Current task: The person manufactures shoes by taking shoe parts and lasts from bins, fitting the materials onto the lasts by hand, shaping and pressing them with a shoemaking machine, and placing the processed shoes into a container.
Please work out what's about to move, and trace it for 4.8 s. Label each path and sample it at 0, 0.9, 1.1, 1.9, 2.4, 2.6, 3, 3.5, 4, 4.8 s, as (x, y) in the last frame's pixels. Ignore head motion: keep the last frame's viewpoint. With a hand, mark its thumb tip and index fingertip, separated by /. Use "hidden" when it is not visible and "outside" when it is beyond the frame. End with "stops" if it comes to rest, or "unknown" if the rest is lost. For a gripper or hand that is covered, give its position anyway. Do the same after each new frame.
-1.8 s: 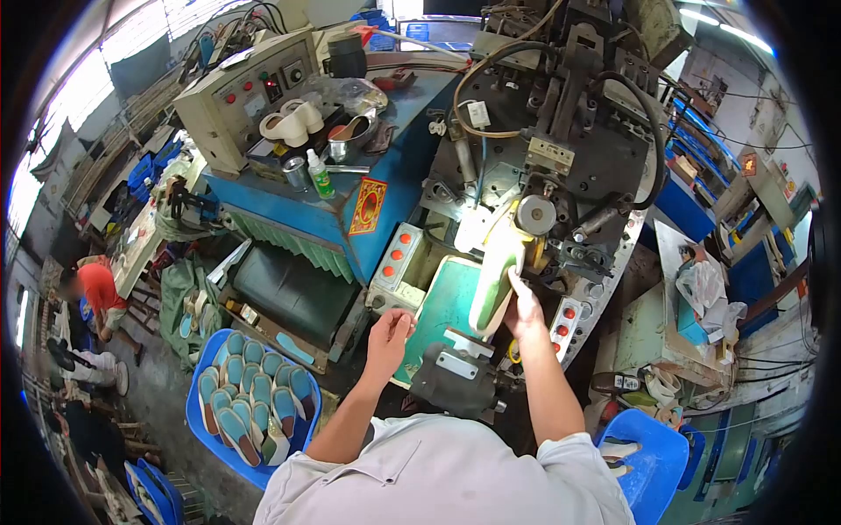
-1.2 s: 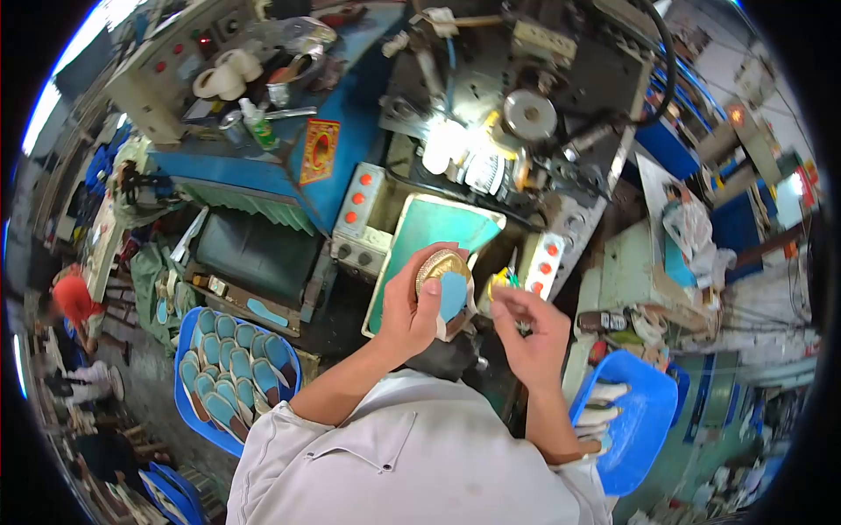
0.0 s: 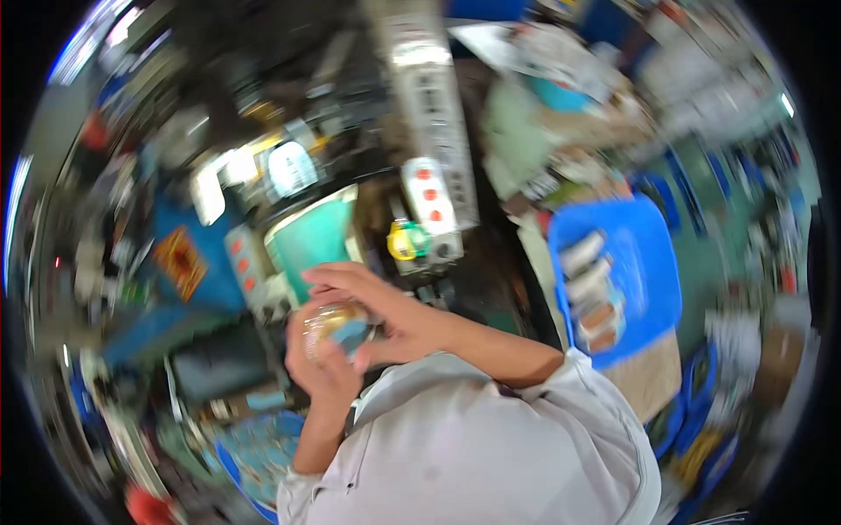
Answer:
cream shoe with gold toe on green last: (338, 328) (585, 242) stops
cream shoe with gold toe on green last: (293, 456) (293, 456) (293, 456) (291, 461) (223, 445) (241, 424) (328, 386) (343, 373) (334, 378) (311, 369)
left hand: (341, 339)/(323, 298) (397, 353)/(382, 336) (326, 399)/(319, 397) (293, 453)/(287, 457) (253, 453)/(238, 434) (292, 447)/(244, 412) (334, 395)/(317, 381) (347, 394)/(328, 382) (340, 394)/(322, 383) (324, 374)/(301, 354)
right hand: (349, 367)/(315, 279) (571, 220)/(573, 222) (537, 204)/(555, 199) (351, 260)/(354, 237) (266, 440)/(239, 441) (289, 415)/(260, 411) (382, 376)/(362, 369) (406, 360)/(394, 362) (381, 385)/(343, 372) (353, 368)/(328, 333)

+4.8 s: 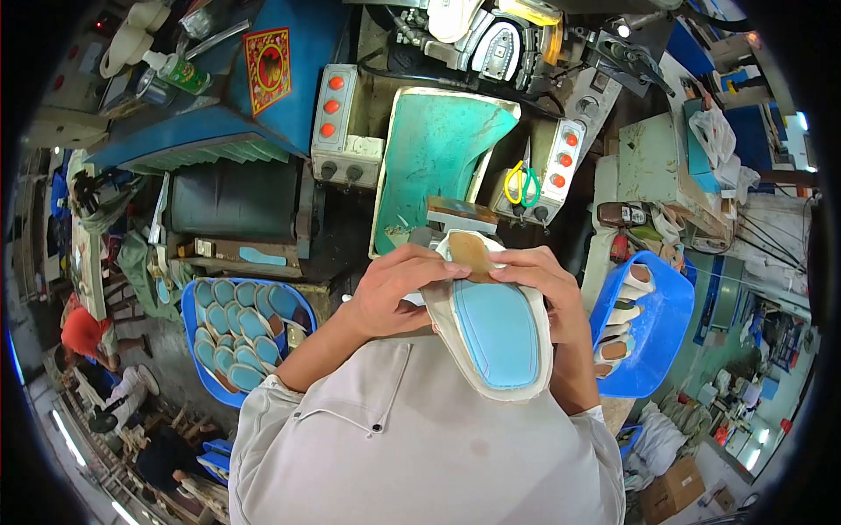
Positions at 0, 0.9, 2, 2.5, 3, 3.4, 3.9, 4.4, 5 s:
cream shoe with gold toe on green last: (489, 315) (499, 86) (509, 84) (506, 84) (539, 79) (548, 74) (508, 90) (500, 90) (499, 77)
left hand: (458, 312)/(454, 278) (472, 65)/(475, 71) (464, 66)/(475, 78) (463, 67)/(452, 72) (499, 54)/(509, 28) (494, 60)/(505, 32) (452, 87)/(463, 88) (458, 84)/(468, 88) (468, 86)/(481, 92)
right hand: (502, 321)/(499, 269) (536, 71)/(519, 83) (520, 78)/(505, 102) (516, 83)/(513, 104) (511, 70)/(530, 38) (528, 69)/(536, 36) (522, 102)/(515, 105) (517, 100)/(506, 105) (467, 103)/(517, 100)

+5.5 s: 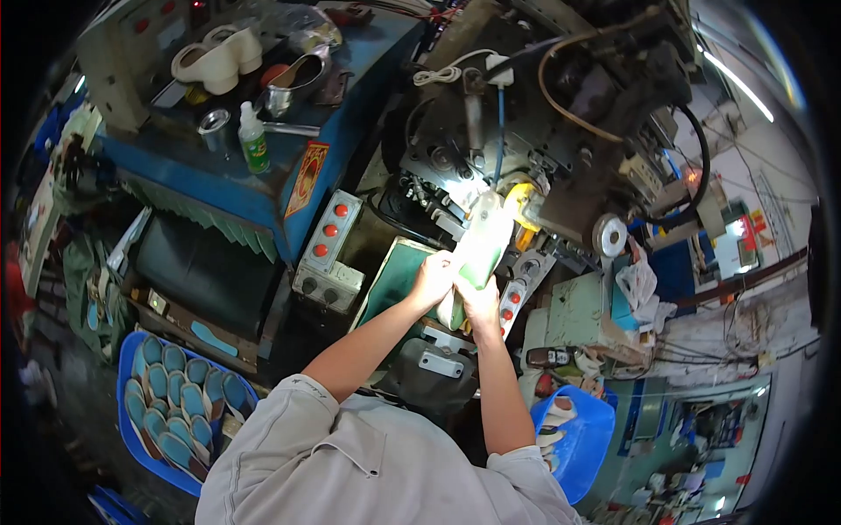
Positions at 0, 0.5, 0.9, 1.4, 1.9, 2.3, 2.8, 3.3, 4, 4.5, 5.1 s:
cream shoe with gold toe on green last: (477, 256) (465, 269) (466, 274) (482, 278) (485, 288) (477, 291) (483, 291) (495, 333) (548, 408) (522, 417) (523, 405)
left hand: (461, 258)/(461, 264) (458, 266)/(458, 268) (457, 267)/(452, 273) (340, 357)/(351, 360) (342, 371)/(347, 370) (347, 366)/(351, 362) (343, 362)/(349, 358) (465, 327)/(450, 297) (524, 409)/(540, 380) (505, 421)/(508, 397) (519, 407)/(512, 384)
right hand: (453, 277)/(470, 264) (454, 282)/(456, 270) (455, 285)/(457, 272) (460, 291)/(458, 277) (460, 292)/(460, 277) (491, 273)/(465, 272) (501, 266)/(470, 261) (490, 326)/(479, 322) (537, 405)/(550, 379) (512, 428)/(499, 381) (514, 449)/(533, 365)

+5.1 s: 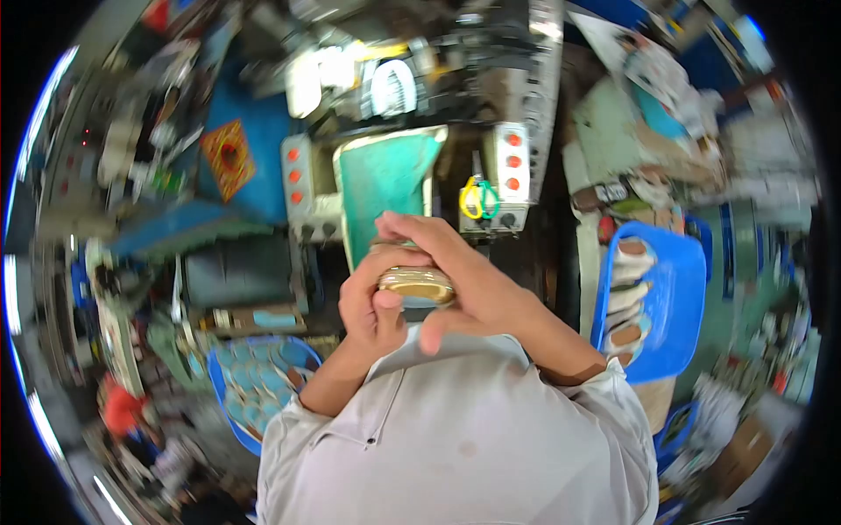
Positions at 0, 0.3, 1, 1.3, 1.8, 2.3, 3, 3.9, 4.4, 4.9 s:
cream shoe with gold toe on green last: (414, 285) (555, 254) (629, 289) stops
cream shoe with gold toe on green last: (295, 357) (295, 357) (295, 357) (295, 357) (293, 361) (271, 360) (454, 329) (424, 322) (427, 330) (418, 333)
left hand: (388, 292)/(409, 256) (554, 244)/(550, 208) (396, 301)/(392, 284) (305, 363)/(295, 366) (289, 352)/(282, 354) (256, 372)/(242, 355) (437, 374)/(429, 350) (393, 343)/(380, 344) (410, 364)/(394, 357) (394, 353)/(382, 353)
right hand: (416, 355)/(392, 223) (523, 294)/(588, 239) (632, 261)/(640, 268) (607, 180)/(636, 177) (397, 223)/(410, 188) (303, 375)/(268, 373) (482, 325)/(487, 316) (454, 318)/(452, 304) (458, 333)/(423, 290) (453, 337)/(420, 314)

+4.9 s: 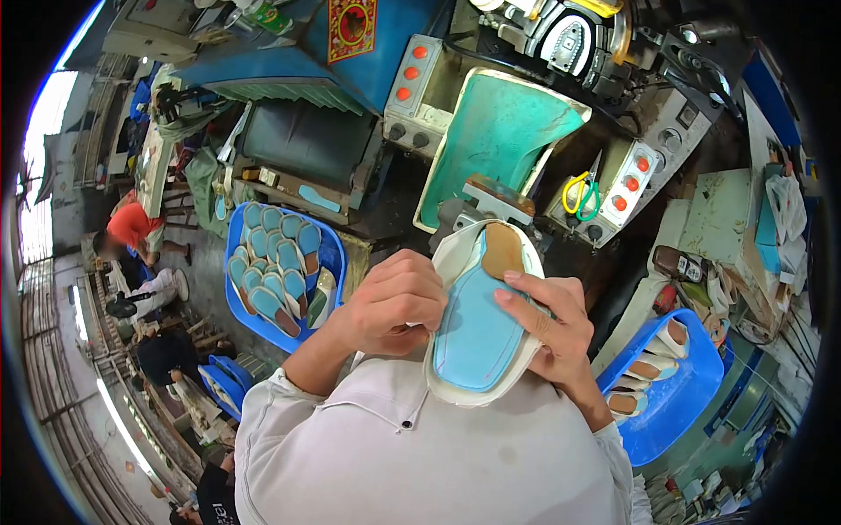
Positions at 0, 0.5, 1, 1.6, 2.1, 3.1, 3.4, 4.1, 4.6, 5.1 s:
cream shoe with gold toe on green last: (482, 312) (491, 324) (492, 318) (522, 132) (548, 95) (550, 90) (553, 92) (547, 85) stops
left hand: (447, 320)/(437, 317) (449, 358)/(434, 354) (453, 327)/(456, 312) (505, 111)/(503, 94) (539, 55)/(537, 58) (541, 43)/(544, 53) (545, 36)/(556, 56) (531, 64)/(521, 62) (569, 50)/(570, 11) (568, 47)/(564, 11)
right hand: (510, 332)/(499, 295) (518, 337)/(519, 301) (533, 325)/(527, 287) (562, 118)/(568, 111) (585, 61)/(589, 75) (591, 52)/(591, 68) (594, 50)/(591, 69) (590, 77)/(559, 89) (587, 75)/(560, 94) (585, 75)/(559, 83)

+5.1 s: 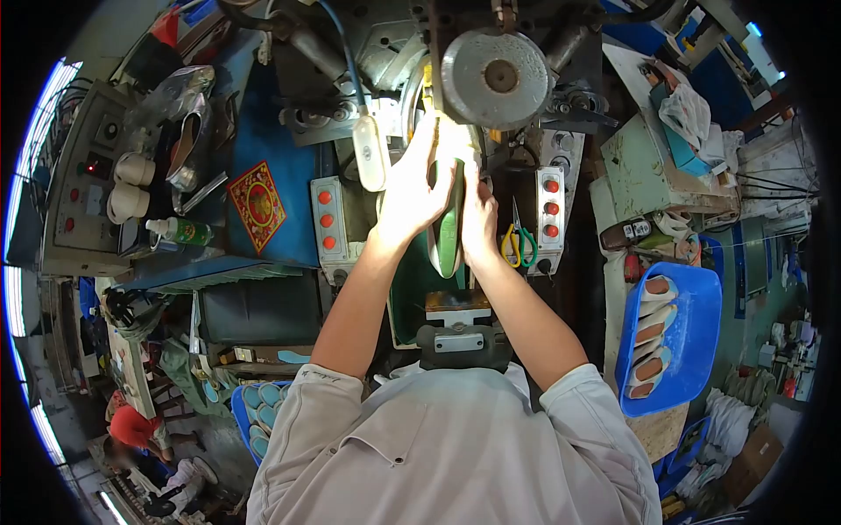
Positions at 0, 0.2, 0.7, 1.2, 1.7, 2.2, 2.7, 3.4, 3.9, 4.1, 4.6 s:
cream shoe with gold toe on green last: (449, 199) (450, 192) (451, 190) (455, 192) (456, 189) (456, 194) (446, 194) (445, 195) (454, 218) (447, 217) (446, 208)
left hand: (452, 161)/(434, 125) (432, 178)/(420, 151) (423, 187)/(435, 184) (420, 182)/(436, 188) (427, 177)/(435, 189) (430, 186)/(430, 193) (374, 323)/(376, 317) (379, 365)/(375, 358) (382, 342)/(380, 335) (377, 340)/(376, 332) (353, 366)/(353, 360)
right hand: (474, 167)/(455, 180) (476, 167)/(456, 181) (478, 167)/(458, 173) (480, 166)/(455, 176) (479, 166)/(460, 168) (473, 170)/(452, 175) (453, 206)/(443, 191) (444, 210)/(435, 204) (444, 226)/(431, 220) (456, 198)/(434, 194) (470, 191)/(447, 190)

